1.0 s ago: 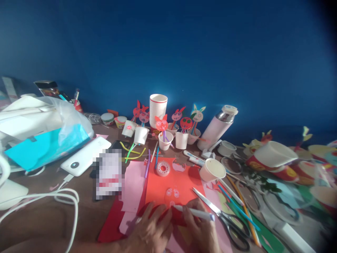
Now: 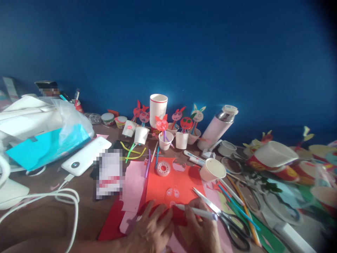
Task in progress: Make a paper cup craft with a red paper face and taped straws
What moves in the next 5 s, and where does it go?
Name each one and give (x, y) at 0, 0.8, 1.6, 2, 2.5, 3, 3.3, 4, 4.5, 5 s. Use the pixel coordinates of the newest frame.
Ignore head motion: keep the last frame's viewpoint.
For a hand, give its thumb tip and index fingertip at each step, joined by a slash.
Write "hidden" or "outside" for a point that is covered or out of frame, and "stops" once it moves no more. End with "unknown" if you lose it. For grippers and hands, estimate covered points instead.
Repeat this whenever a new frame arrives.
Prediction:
white marker pen: (197, 212) (195, 212) (197, 211) (199, 211) (210, 206) (206, 205) (201, 207) (198, 209) stops
right hand: (186, 207)/(188, 215) (185, 208)/(188, 215) (188, 206)/(189, 214) (190, 204)/(192, 213) (200, 200)/(198, 197) (194, 199)/(194, 205) (189, 202)/(192, 212) (186, 204)/(190, 212) stops

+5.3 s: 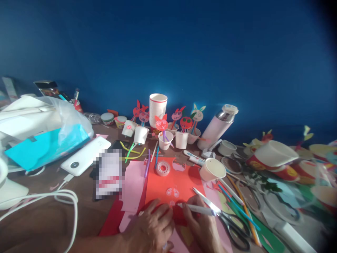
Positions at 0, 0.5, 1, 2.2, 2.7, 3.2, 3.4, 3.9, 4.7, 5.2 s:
white marker pen: (197, 209) (201, 207) (200, 208) (200, 207) (202, 206) (201, 206) (200, 206) (200, 206) (200, 205) (227, 214)
right hand: (185, 203)/(189, 212) (189, 201)/(192, 210) (188, 201)/(191, 210) (187, 202)/(190, 210) (189, 201)/(193, 210) (189, 201)/(193, 210) (187, 201)/(191, 210) (188, 201)/(192, 210) (187, 200)/(192, 210) (213, 202)/(212, 200)

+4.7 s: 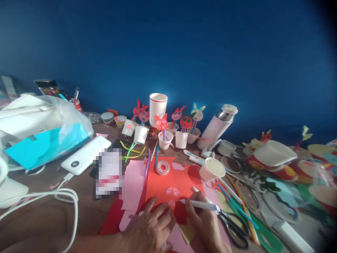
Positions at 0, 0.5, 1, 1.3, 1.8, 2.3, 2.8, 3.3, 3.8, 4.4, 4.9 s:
white marker pen: (200, 204) (226, 212) (201, 205) (191, 204) (189, 207) stops
left hand: (175, 245)/(177, 220) (173, 244)/(174, 220) (172, 246)/(173, 221) (172, 248)/(171, 226) stops
right hand: (187, 199)/(191, 208) (212, 201)/(211, 198) (189, 198)/(190, 203) (181, 198)/(184, 207) (178, 201)/(182, 212) (175, 203)/(180, 212) stops

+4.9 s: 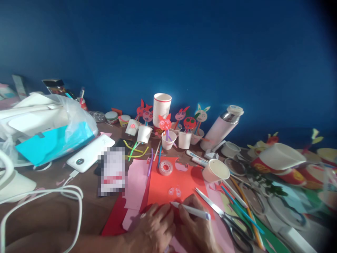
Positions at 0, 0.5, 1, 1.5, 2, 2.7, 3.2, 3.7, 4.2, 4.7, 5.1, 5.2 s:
white marker pen: (191, 209) (191, 207) (191, 204) (189, 204) stops

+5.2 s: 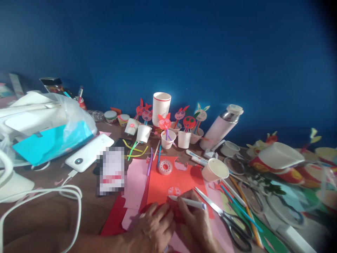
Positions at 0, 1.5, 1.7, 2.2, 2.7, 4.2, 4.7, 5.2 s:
white marker pen: (188, 202) (201, 187) (204, 188) (206, 186) (208, 192) (178, 209) (177, 214) (178, 216)
purple marker cap: hidden hidden (167, 244) (159, 210) hidden (156, 197) (161, 203) (162, 205)
left hand: (179, 246)/(176, 222) (177, 247)/(176, 222) (178, 244)/(177, 224) (170, 208)/(172, 214) (151, 185)/(154, 189) (161, 198)/(163, 199) (164, 205)/(166, 205) (163, 202)/(166, 204)
right hand: (178, 197)/(180, 205) (198, 194)/(194, 184) (202, 193)/(201, 182) (209, 192)/(204, 183) (208, 197)/(205, 193) (182, 215)/(177, 213) (178, 215)/(181, 228) (177, 215)/(181, 223)

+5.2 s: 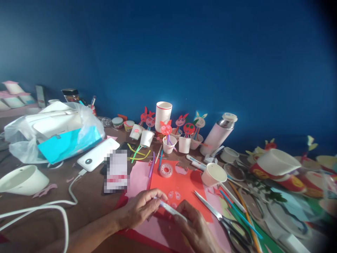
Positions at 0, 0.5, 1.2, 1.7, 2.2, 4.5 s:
white marker pen: (176, 214) (175, 214) (183, 201) (196, 190) (192, 189) (200, 194)
purple marker cap: (162, 203) (160, 202) (170, 190) (188, 176) (185, 181) (185, 181)
left hand: (163, 199)/(166, 203) (164, 203)/(164, 207) (161, 194)/(164, 186) (161, 199)/(163, 201) (165, 226)/(170, 213) outside
right hand: (175, 212)/(179, 222) (176, 213)/(182, 229) (187, 204)/(185, 214) (195, 197)/(193, 198) (192, 196)/(188, 188) (174, 198)/(172, 208)

